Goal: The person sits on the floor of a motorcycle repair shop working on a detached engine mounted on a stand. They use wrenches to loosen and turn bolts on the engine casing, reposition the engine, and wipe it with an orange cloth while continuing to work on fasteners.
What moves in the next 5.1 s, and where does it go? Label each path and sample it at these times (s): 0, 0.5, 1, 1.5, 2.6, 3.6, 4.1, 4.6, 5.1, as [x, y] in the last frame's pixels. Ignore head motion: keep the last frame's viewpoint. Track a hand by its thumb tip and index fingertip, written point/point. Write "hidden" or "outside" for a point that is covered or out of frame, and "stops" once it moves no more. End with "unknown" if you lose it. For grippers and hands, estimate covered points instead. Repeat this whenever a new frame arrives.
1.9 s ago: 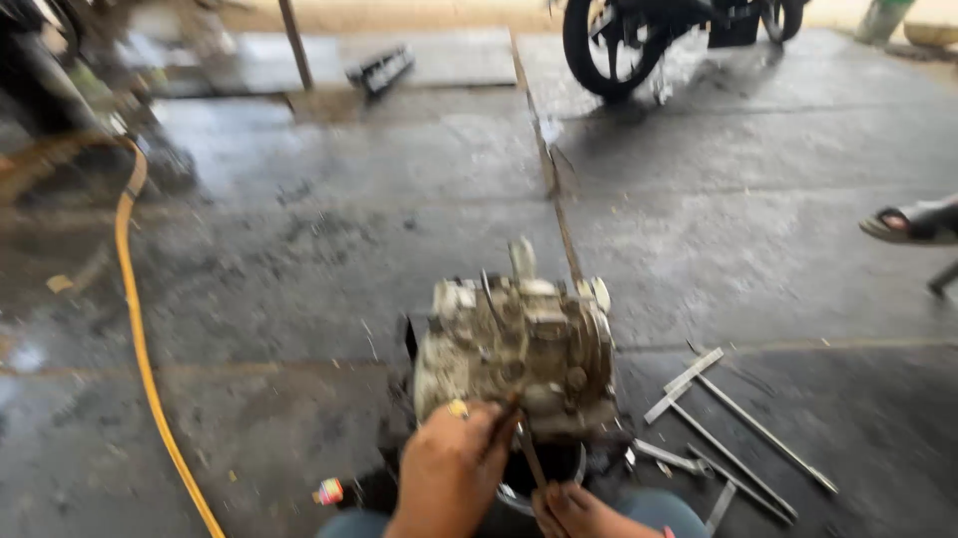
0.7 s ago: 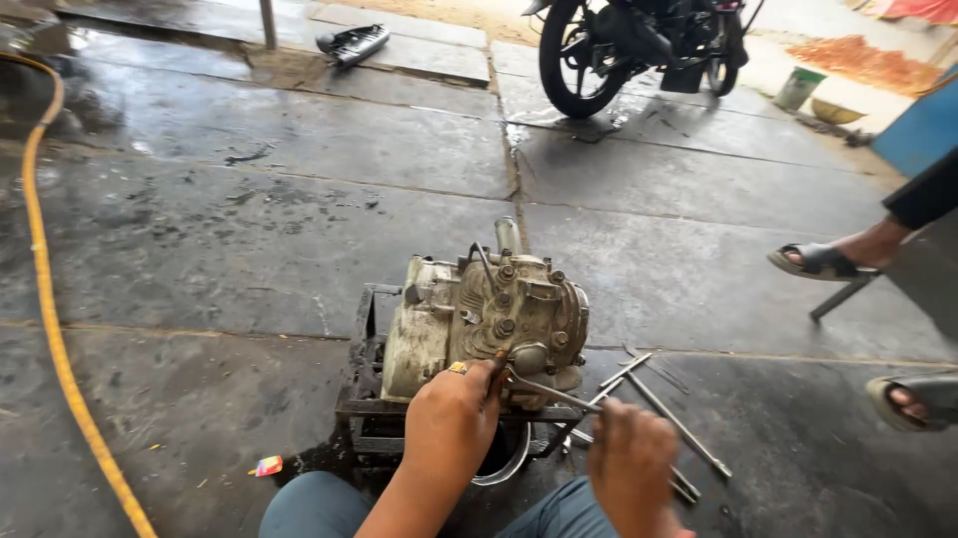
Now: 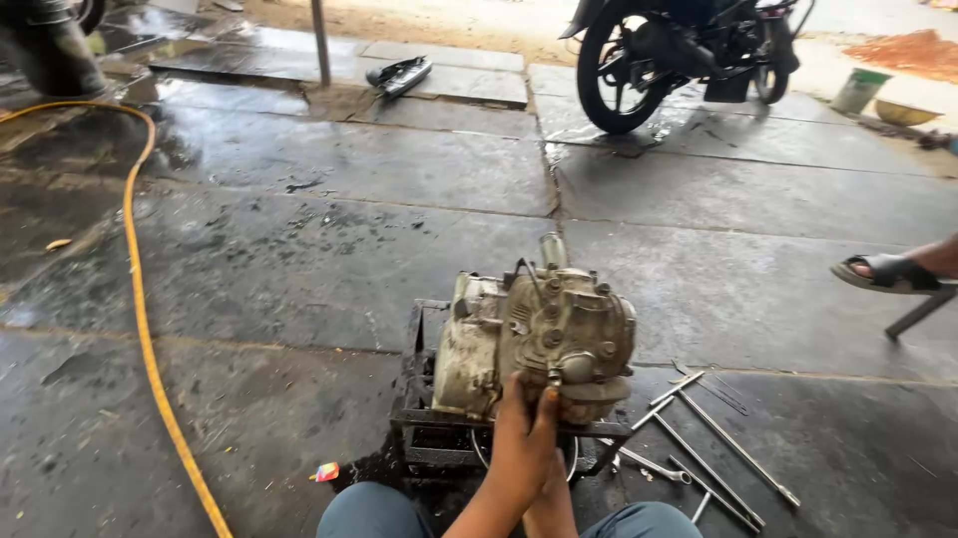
steel offset ring wrench: [552, 403] [557, 429] [560, 432] [563, 432] [592, 470] [617, 387] [669, 520] outside outside
left hand: [553, 389]/[545, 374] [562, 395]/[559, 380] [564, 399]/[563, 393] [569, 397]/[562, 395] [584, 429]/[589, 436] [571, 288]/[563, 286] [383, 488]/[380, 479] outside/[441, 533] outside
right hand: [515, 454]/[520, 437] [558, 423]/[539, 433] [588, 439]/[586, 464] [613, 442]/[607, 451] [632, 495]/[619, 495] [640, 423]/[629, 404] outside outside outside

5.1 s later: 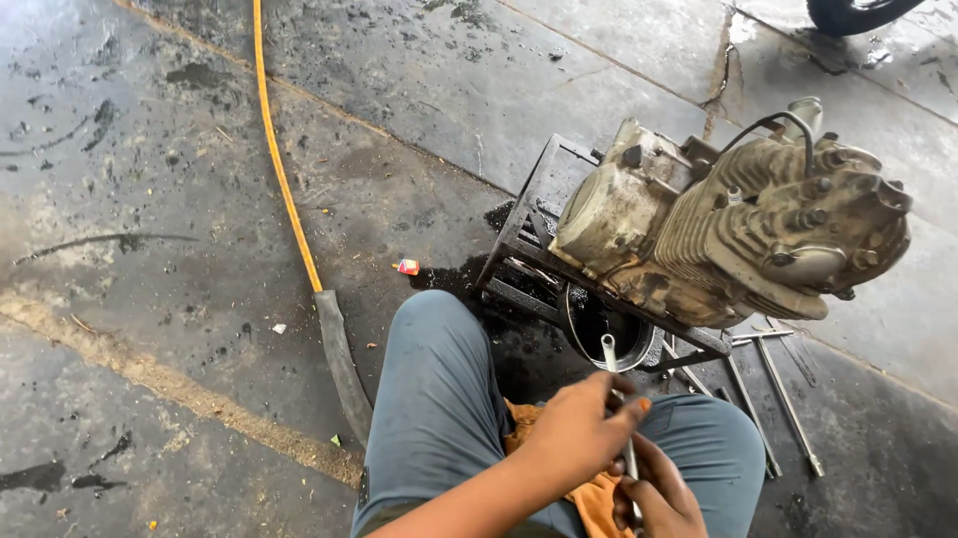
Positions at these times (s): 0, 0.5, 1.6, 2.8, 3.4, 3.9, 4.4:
steel offset ring wrench: [624, 426] [558, 360] [567, 331] [586, 305] [606, 282] [611, 284] [599, 289]
motorcycle engine: [718, 227] [718, 227] [739, 233] [730, 230] [735, 233] [741, 235] [744, 232]
left hand: [650, 415]/[632, 402] [591, 276]/[585, 264] [617, 252]/[612, 249] [615, 254]/[615, 252] [609, 302]/[593, 293] [613, 293]/[594, 303] [599, 308]/[585, 302]
right hand: [633, 483]/[630, 440] [577, 396]/[578, 364] [853, 138]/[821, 143] [865, 128]/[837, 134] [871, 133]/[838, 141] [850, 135]/[821, 145] [857, 136]/[825, 152]

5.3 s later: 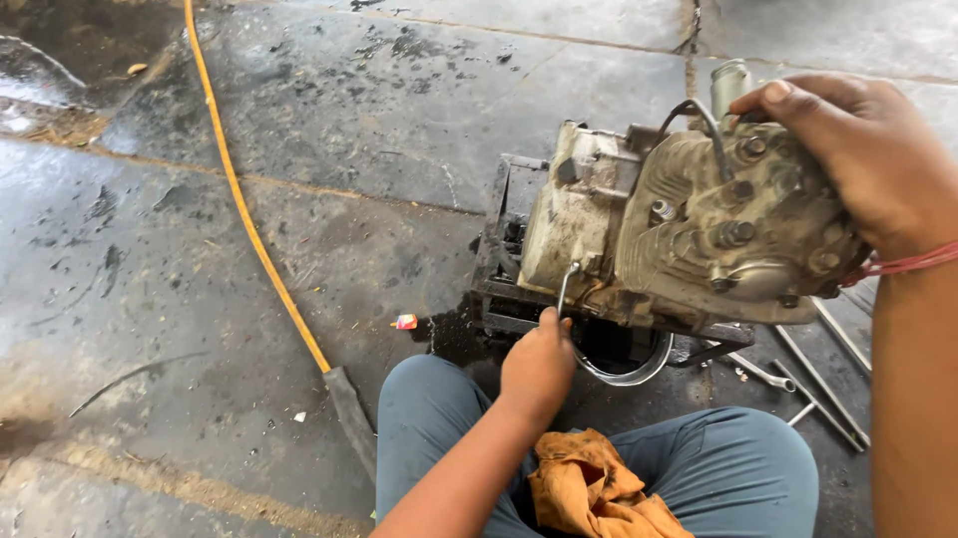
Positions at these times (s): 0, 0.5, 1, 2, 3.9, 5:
steel offset ring wrench: [561, 306] [540, 337] [540, 334] [579, 179] [556, 138] [520, 277]
left hand: [565, 326]/[550, 320] [552, 371]/[544, 379] [540, 367]/[540, 399] [580, 219]/[572, 217] [565, 163]/[558, 174] [542, 263]/[542, 257]
right hand: [765, 97]/[736, 114] [759, 97]/[731, 114] [745, 138]/[725, 129] [742, 134]/[718, 126] [870, 113]/[836, 121] [760, 101]/[738, 108]

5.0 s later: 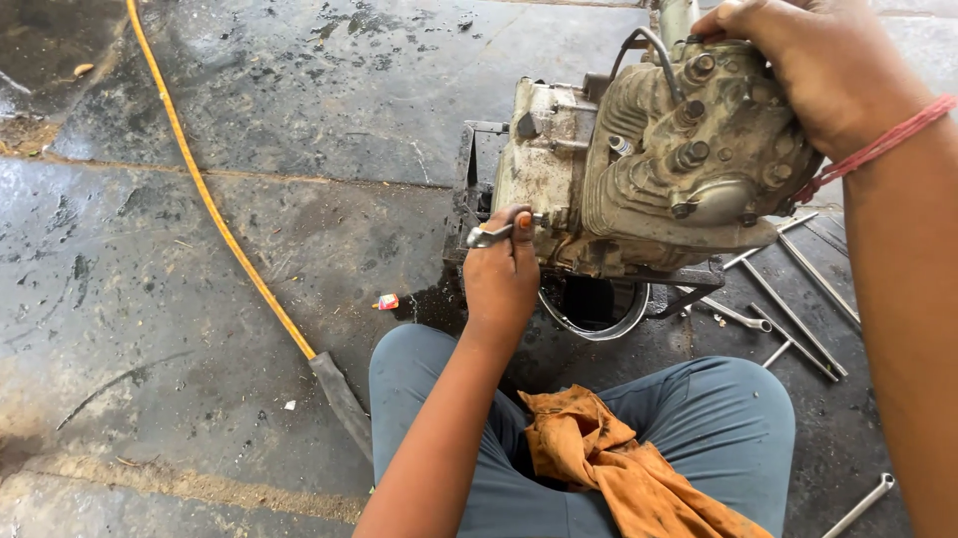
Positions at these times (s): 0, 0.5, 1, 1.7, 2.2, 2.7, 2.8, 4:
steel offset ring wrench: [501, 232] [517, 250] [532, 276] [534, 309] [536, 261] [524, 249] [524, 251] [538, 241]
motorcycle engine: [651, 164] [653, 160] [653, 161] [636, 165] [639, 164] [622, 162] [625, 161] [636, 167]
left hand: [522, 215]/[522, 210] [536, 230]/[531, 218] [554, 253]/[542, 233] [533, 315]/[544, 274] [533, 269]/[538, 264] [522, 263]/[516, 254] [522, 264]/[513, 252] [536, 271]/[535, 264]
right hand: [724, 22]/[704, 33] [734, 12]/[713, 25] [730, 12]/[708, 31] [747, 9]/[721, 23] [745, 13]/[731, 27] [731, 1]/[705, 17] [731, 7]/[706, 28] [735, 7]/[711, 30]

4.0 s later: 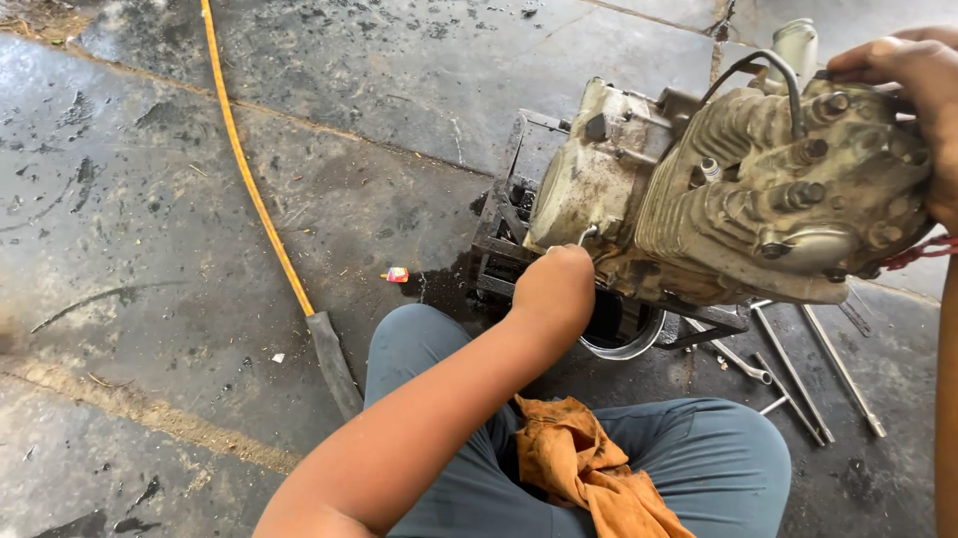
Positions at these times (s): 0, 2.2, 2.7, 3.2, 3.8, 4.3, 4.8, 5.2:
steel offset ring wrench: [579, 245] hidden [530, 303] [534, 294] [589, 235] [585, 235] [567, 269] [557, 298]
motorcycle engine: [718, 194] hidden hidden [744, 190] [727, 185] [729, 184] [714, 208] [714, 208]
left hand: [570, 275]/[571, 268] [562, 292]/[574, 239] [551, 300]/[557, 249] [559, 280]/[561, 227] [581, 271]/[572, 224] [583, 260]/[572, 232] [569, 291]/[553, 290] [533, 354]/[528, 342]

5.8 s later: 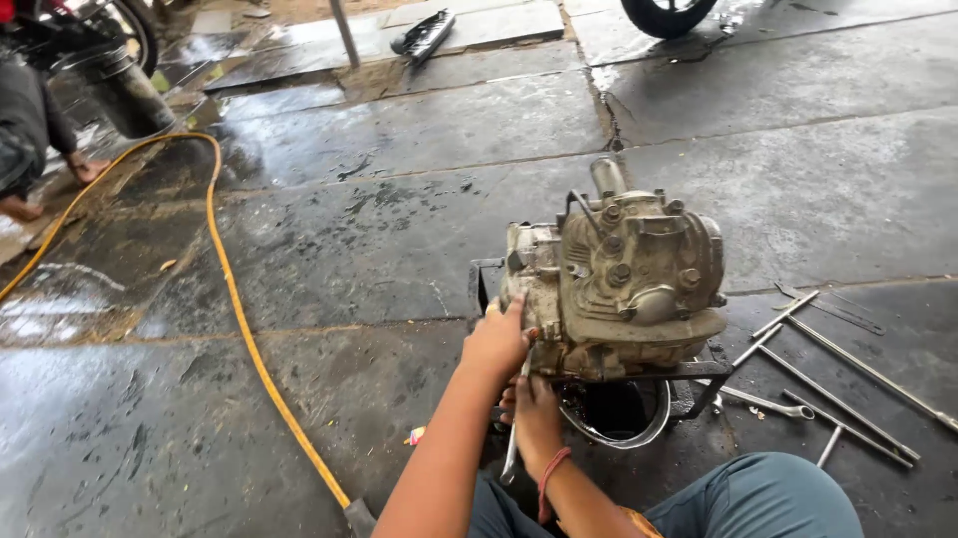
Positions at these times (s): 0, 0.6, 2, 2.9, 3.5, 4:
steel offset ring wrench: [519, 407] [522, 394] [531, 388] [537, 387] [535, 379] [531, 376]
right hand: [519, 378]/[507, 384] [522, 392]/[514, 377] [521, 411]/[524, 413] [516, 396]/[526, 392] [520, 386]/[517, 386] [527, 383]/[516, 380]

